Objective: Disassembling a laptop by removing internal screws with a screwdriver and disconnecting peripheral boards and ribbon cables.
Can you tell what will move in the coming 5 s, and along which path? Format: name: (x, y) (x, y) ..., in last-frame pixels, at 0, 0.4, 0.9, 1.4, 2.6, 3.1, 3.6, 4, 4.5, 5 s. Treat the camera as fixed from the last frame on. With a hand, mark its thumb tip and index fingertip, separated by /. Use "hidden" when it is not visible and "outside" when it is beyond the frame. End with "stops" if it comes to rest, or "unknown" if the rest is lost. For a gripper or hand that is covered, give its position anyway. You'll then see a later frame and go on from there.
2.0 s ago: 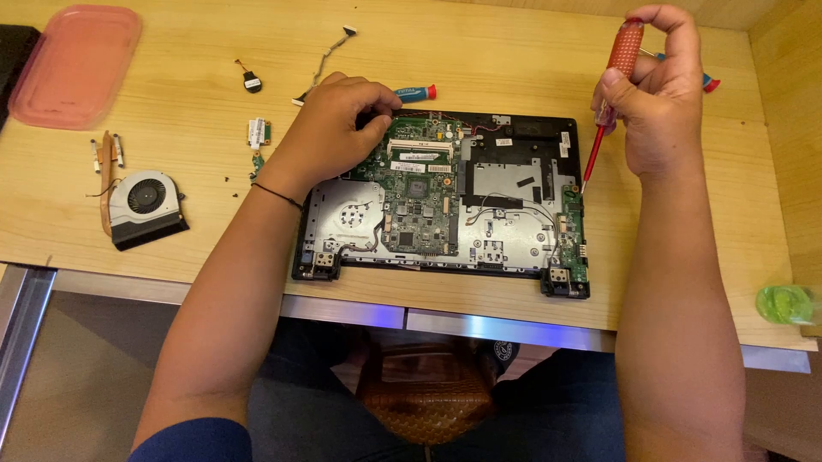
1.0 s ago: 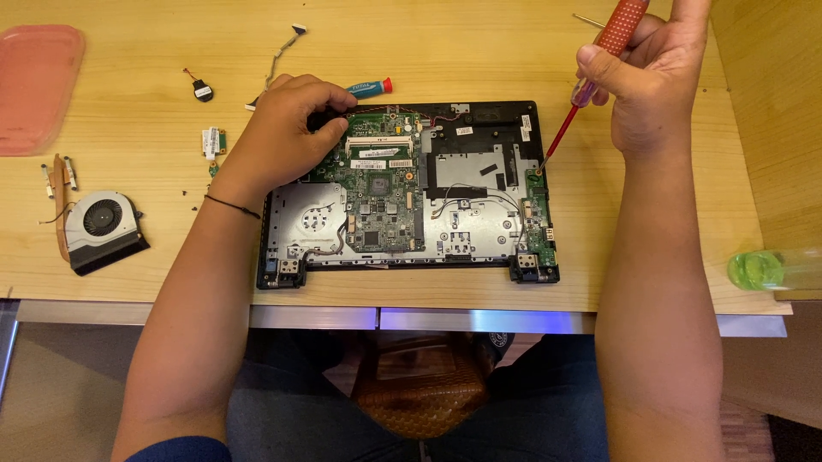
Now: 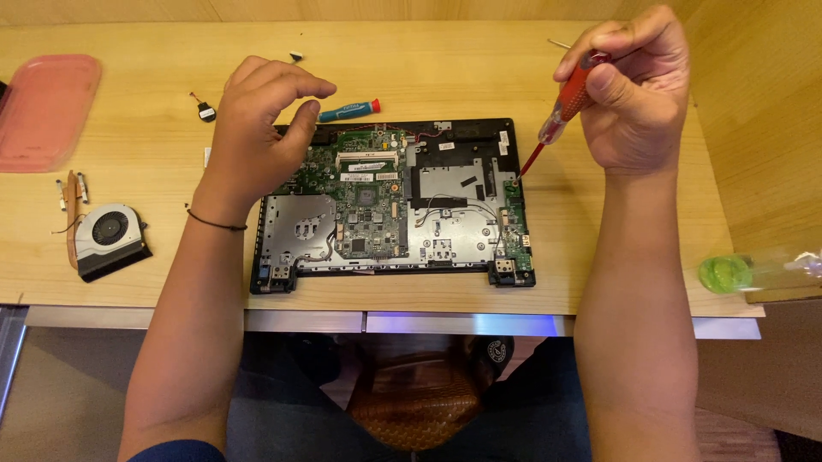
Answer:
red-handled screwdriver: (563, 110) (566, 104) (559, 110) (556, 116) (550, 107) (551, 108) (555, 105) (554, 104) (604, 94) (610, 94)
left hand: (315, 103)/(330, 96) (547, 141)/(564, 124) (548, 136)/(556, 120) (572, 152)/(542, 131) (537, 142)/(546, 112) (539, 146)/(553, 117) (536, 146)/(552, 119) (532, 148)/(526, 124) (510, 172)/(516, 185) (503, 154)/(502, 159)
right hand: (596, 74)/(614, 51) (593, 81)/(608, 54) (586, 67)/(586, 57) (594, 85)/(579, 90) (594, 42)/(570, 45) (574, 53)/(561, 35) (563, 55)/(554, 35) (579, 49)/(565, 32) (655, 18)/(641, 24) (661, 21)/(642, 24)

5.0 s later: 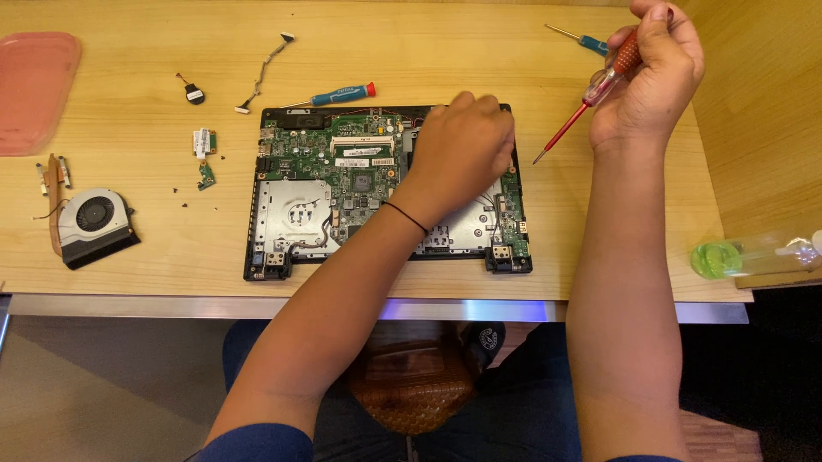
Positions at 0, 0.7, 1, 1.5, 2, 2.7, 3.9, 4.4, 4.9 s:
red-handled screwdriver: (605, 81) (573, 86) (550, 109) (558, 101) (574, 152) (560, 162) (554, 155) stops
left hand: (498, 142)/(496, 147) (414, 57)/(434, 48) (389, 105)/(420, 89) (370, 93)/(404, 46) (519, 156)/(531, 154) (522, 153)/(532, 161) (555, 206)/(551, 167) (542, 181)/(546, 174) (553, 198)/(527, 176)
right hand: (657, 6)/(638, 10) (608, 2)/(598, 9) (538, 70)/(532, 29) (549, 49)/(550, 21) (587, 138)/(592, 78) (575, 162)/(587, 100) (580, 155)/(590, 83) (585, 144)/(598, 78) (576, 155)/(586, 86)

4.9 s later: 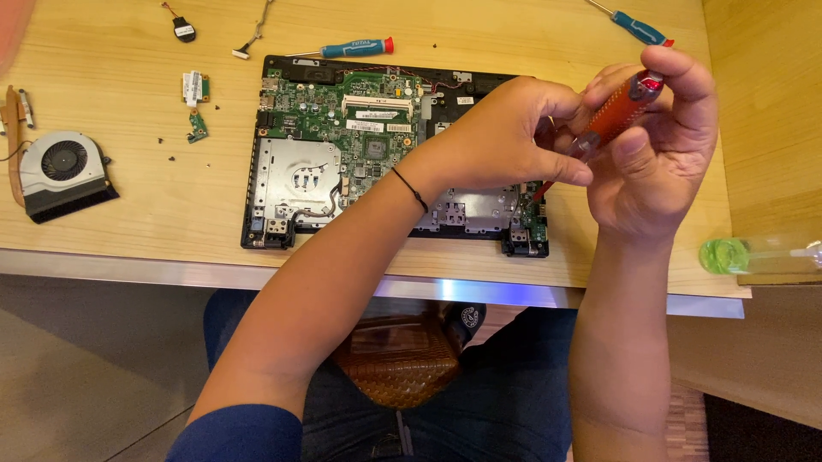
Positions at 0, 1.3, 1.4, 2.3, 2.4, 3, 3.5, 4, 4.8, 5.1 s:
red-handled screwdriver: (600, 131) (606, 134) (605, 133) (641, 125) (641, 127) (642, 128) (641, 130) (639, 128) (629, 131) (628, 129)
left hand: (589, 184)/(566, 158) (593, 158)/(611, 146) (584, 161)/(579, 159) (506, 186)/(509, 206) (503, 187)/(508, 204) (512, 192)/(516, 209) (515, 183)/(521, 192) (514, 188)/(516, 208) (482, 116)/(485, 123) (514, 190)/(508, 195)
right hand: (634, 138)/(654, 61) (629, 135)/(661, 58) (641, 128)/(683, 47) (681, 78)/(732, 40) (682, 80)/(731, 41) (685, 79)/(732, 42) (683, 80)/(730, 42) (680, 80)/(726, 43) (663, 81)/(703, 42) (665, 81)/(706, 44)

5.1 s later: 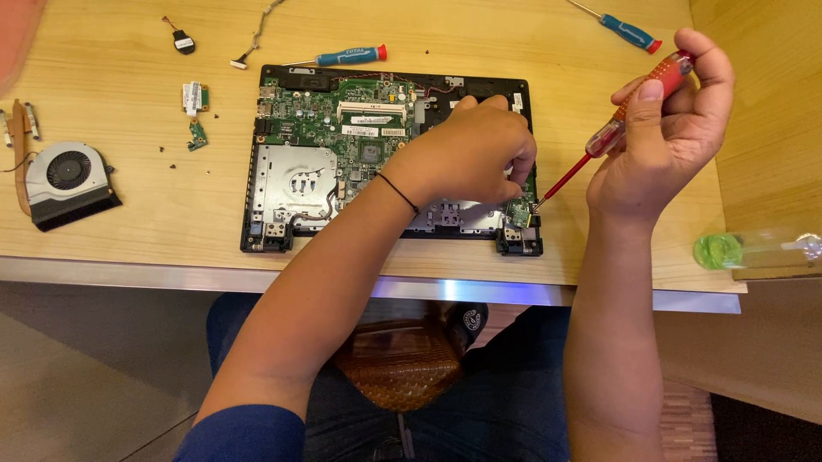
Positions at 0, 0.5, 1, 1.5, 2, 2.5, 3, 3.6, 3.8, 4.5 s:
red-handled screwdriver: (615, 127) (615, 127) (616, 127) (615, 128) (650, 136) (658, 139) (624, 125) (618, 124) (614, 123) (598, 133)
small green circuit board: (520, 213) (520, 213) (520, 213) (520, 213) (526, 215) (531, 224) (445, 28) outside stops
left hand: (508, 190)/(502, 195) (502, 178)/(496, 192) (466, 79)/(464, 95) (411, 26)/(412, 45) (516, 218)/(532, 201) (520, 229)/(529, 218) (429, 19)/(440, 8) (402, 16)/outside (424, 33)/(451, 3) (552, 135)/(569, 131)
right hand: (648, 80)/(686, 43) (646, 80)/(684, 42) (650, 79)/(688, 42) (650, 80)/(686, 44) (709, 85)/(738, 57) (718, 91)/(752, 64) (680, 75)/(706, 45) (655, 87)/(688, 44) (645, 98)/(682, 47) (623, 131)/(658, 65)

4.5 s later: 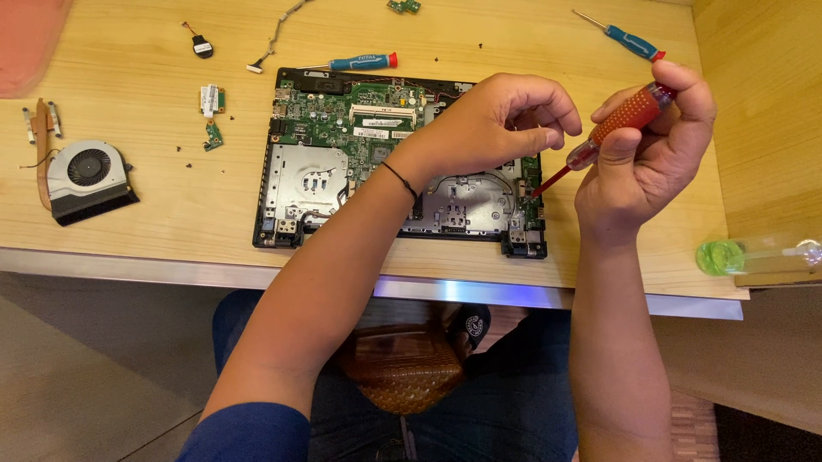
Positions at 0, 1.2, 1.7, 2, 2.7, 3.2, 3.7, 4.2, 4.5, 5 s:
red-handled screwdriver: (604, 136) (573, 132) (590, 120) (581, 113) (586, 136) (586, 129) (593, 142) (597, 133) (592, 134) (598, 128)
open laptop chassis: (403, 160) (403, 160) (399, 159) (392, 158) (387, 163) (389, 163) (408, 161) stops
left hand: (558, 139)/(575, 135) (569, 161)/(585, 159) (604, 168)/(569, 128) (575, 135)/(576, 142) (526, 204)/(555, 164) (514, 198)/(545, 171) (543, 178)/(580, 170) (585, 186)/(576, 151) (593, 192)/(560, 138) (572, 160)/(589, 150)
right hand: (628, 134)/(661, 73) (602, 122)/(588, 104) (636, 96)/(612, 60) (617, 95)/(599, 68) (611, 140)/(593, 112) (611, 125)/(586, 75) (616, 133)/(626, 86) (626, 119)/(639, 51) (603, 134)/(621, 65) (631, 116)/(661, 40)

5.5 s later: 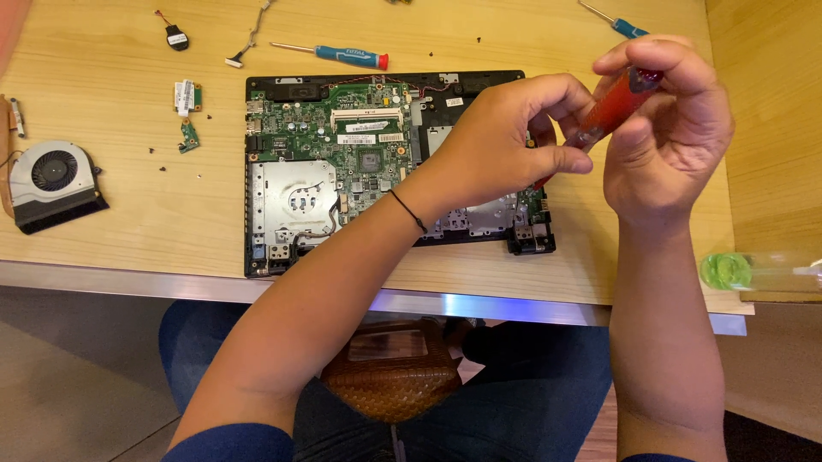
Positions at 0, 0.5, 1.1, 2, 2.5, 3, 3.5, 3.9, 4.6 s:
red-handled screwdriver: (604, 118) (603, 120) (601, 118) (605, 113) (648, 99) (652, 99) (657, 97) stops
left hand: (586, 170)/(586, 134) (587, 160)/(587, 147) (588, 171)/(583, 136) (588, 160)/(585, 139) (564, 140)/(572, 139) (499, 180)/(521, 203) (517, 185)/(521, 196) (504, 192)/(529, 193) (497, 176)/(518, 201)
right hand: (633, 126)/(637, 55) (613, 125)/(641, 59) (626, 121)/(640, 59) (630, 119)/(663, 14) (707, 75)/(752, 11) (701, 57)/(742, 15) (708, 49)/(748, 13) stops

